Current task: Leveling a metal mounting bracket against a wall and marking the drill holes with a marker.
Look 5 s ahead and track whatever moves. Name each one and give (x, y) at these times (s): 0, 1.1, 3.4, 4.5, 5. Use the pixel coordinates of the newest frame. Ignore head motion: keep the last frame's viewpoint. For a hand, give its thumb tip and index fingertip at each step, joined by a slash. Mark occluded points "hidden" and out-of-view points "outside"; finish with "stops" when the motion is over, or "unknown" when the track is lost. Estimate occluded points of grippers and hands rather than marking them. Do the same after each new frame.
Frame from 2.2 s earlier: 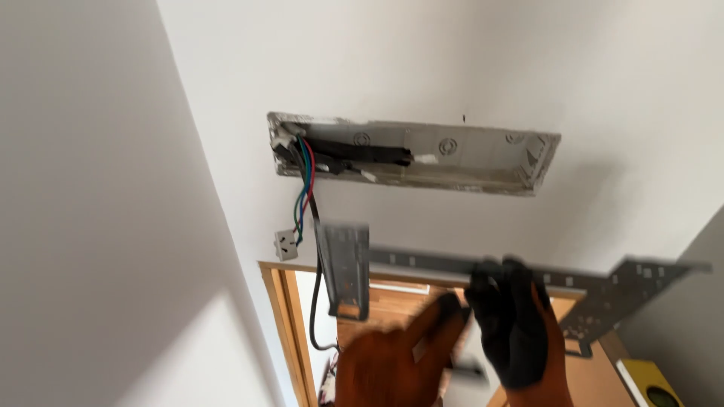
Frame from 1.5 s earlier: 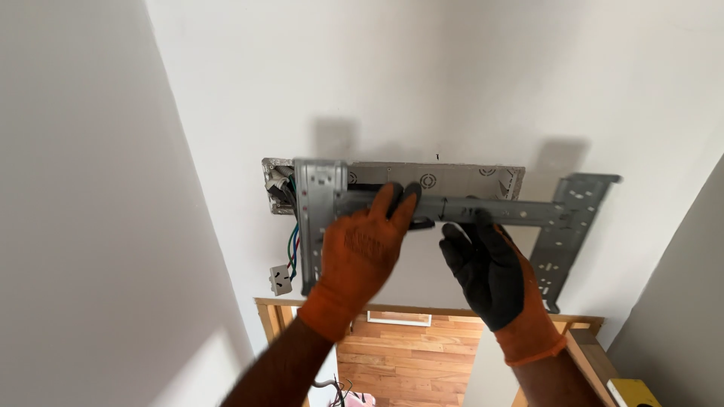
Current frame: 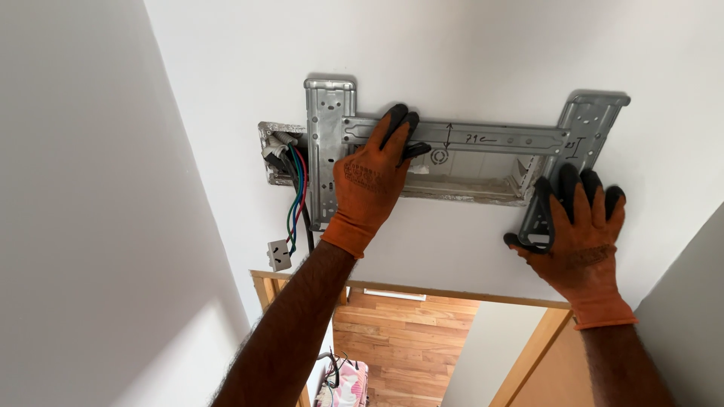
gray metal mounting bracket: (449, 137) (462, 138) (465, 137) (467, 134) (471, 131)
black marker: (415, 150) (404, 211) (426, 191) (408, 204) (406, 193)
left hand: (403, 155)/(408, 123) (387, 226)/(378, 190) (407, 213)/(405, 166) (393, 226)/(388, 181) (392, 217)/(385, 175)
right hand: (509, 245)/(543, 185) (513, 244)/(559, 195) (530, 247)/(555, 201) (523, 244)/(541, 212) (537, 248)/(543, 227)

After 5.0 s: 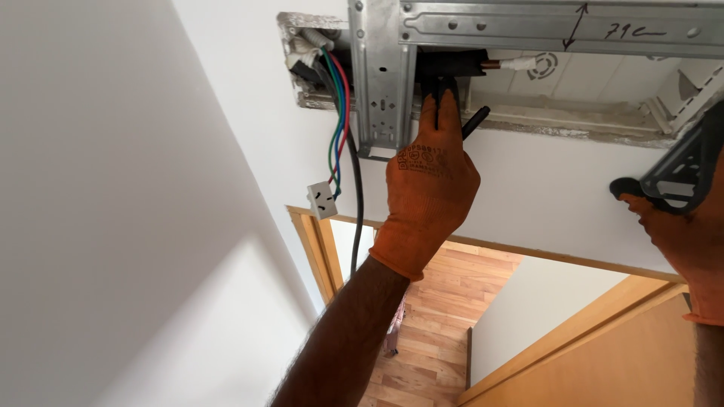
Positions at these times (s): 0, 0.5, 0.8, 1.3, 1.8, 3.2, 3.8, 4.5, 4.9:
gray metal mounting bracket: (577, 26) (571, 31) (563, 32) (573, 34) (568, 51) (589, 6) outside stops
black marker: (473, 123) (408, 177) (413, 157) (404, 159) (404, 164) (397, 153) (398, 140) (384, 135) (391, 136)
left hand: (450, 157)/(445, 96) (396, 201)/(390, 148) (381, 189)/(392, 134) (393, 174)/(382, 145) (393, 181)/(384, 155) (394, 164)/(379, 139) (396, 145)/(381, 121) (399, 144)/(340, 111) (394, 144)/(372, 110)
right hand: (646, 202)/(661, 172) (619, 196)/(719, 130) (620, 193)/(714, 121) (659, 202)/(708, 178) (648, 211)/(676, 194) (668, 192)/(703, 177) (679, 174)/(722, 151) (683, 171)/outside (683, 166)/outside

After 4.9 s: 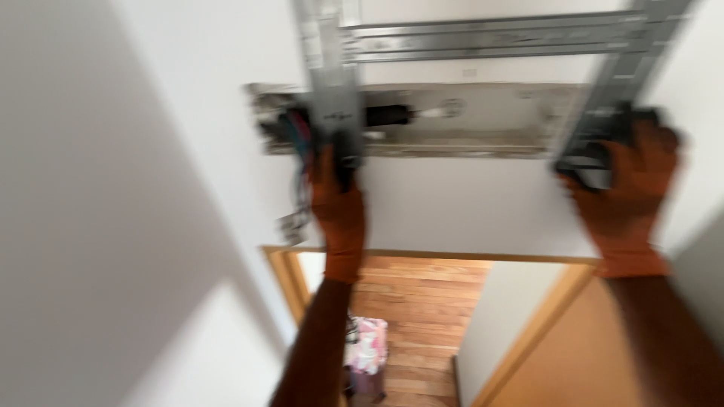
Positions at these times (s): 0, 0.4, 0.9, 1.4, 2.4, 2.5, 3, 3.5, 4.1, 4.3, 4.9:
right hand: (562, 165)/(597, 147) (560, 168)/(620, 140) (565, 166)/(598, 154) (570, 178)/(593, 162) (559, 173)/(599, 160) (563, 174)/(602, 158) (566, 177)/(600, 163) (566, 176)/(598, 165) (564, 175)/(601, 162) stops

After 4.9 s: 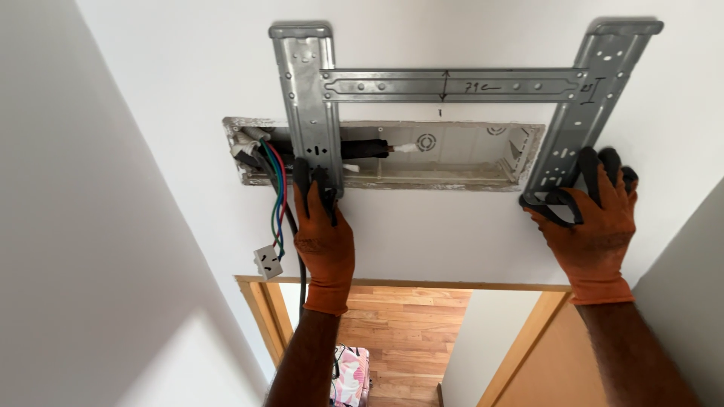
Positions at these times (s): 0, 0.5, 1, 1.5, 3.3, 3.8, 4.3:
yellow spirit level: hidden hidden hidden hidden outside (661, 386) (488, 55)
black marker: (331, 198) (332, 198) (335, 195) (444, 151) (434, 136) (471, 143) (464, 140)
left hand: (328, 207)/(314, 183) (330, 208)/(314, 183) (331, 213)/(313, 175) (398, 178)/(431, 116) (400, 144)/(412, 100) (435, 164)/(452, 128) (427, 151)/(447, 111)
right hand: (531, 205)/(563, 191) (532, 206)/(562, 192) (531, 207)/(562, 193) (530, 209)/(562, 192) outside unknown

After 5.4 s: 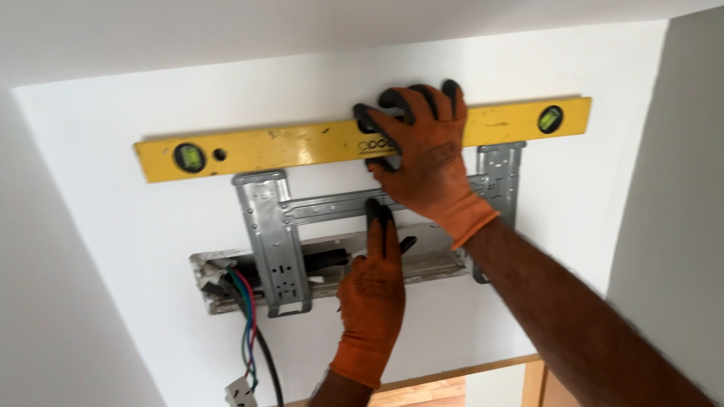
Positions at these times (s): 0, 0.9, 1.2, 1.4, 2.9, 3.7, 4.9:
left hand: (375, 269)/(385, 220) (382, 268)/(389, 221) (380, 271)/(389, 221) (377, 272)/(389, 223) (378, 279)/(388, 234) stops
right hand: (369, 165)/(363, 109) (380, 176)/(399, 108) (384, 182)/(405, 108) (394, 172)/(410, 117) (436, 163)/(444, 126) (434, 165)/(444, 128) (425, 165)/(437, 126)

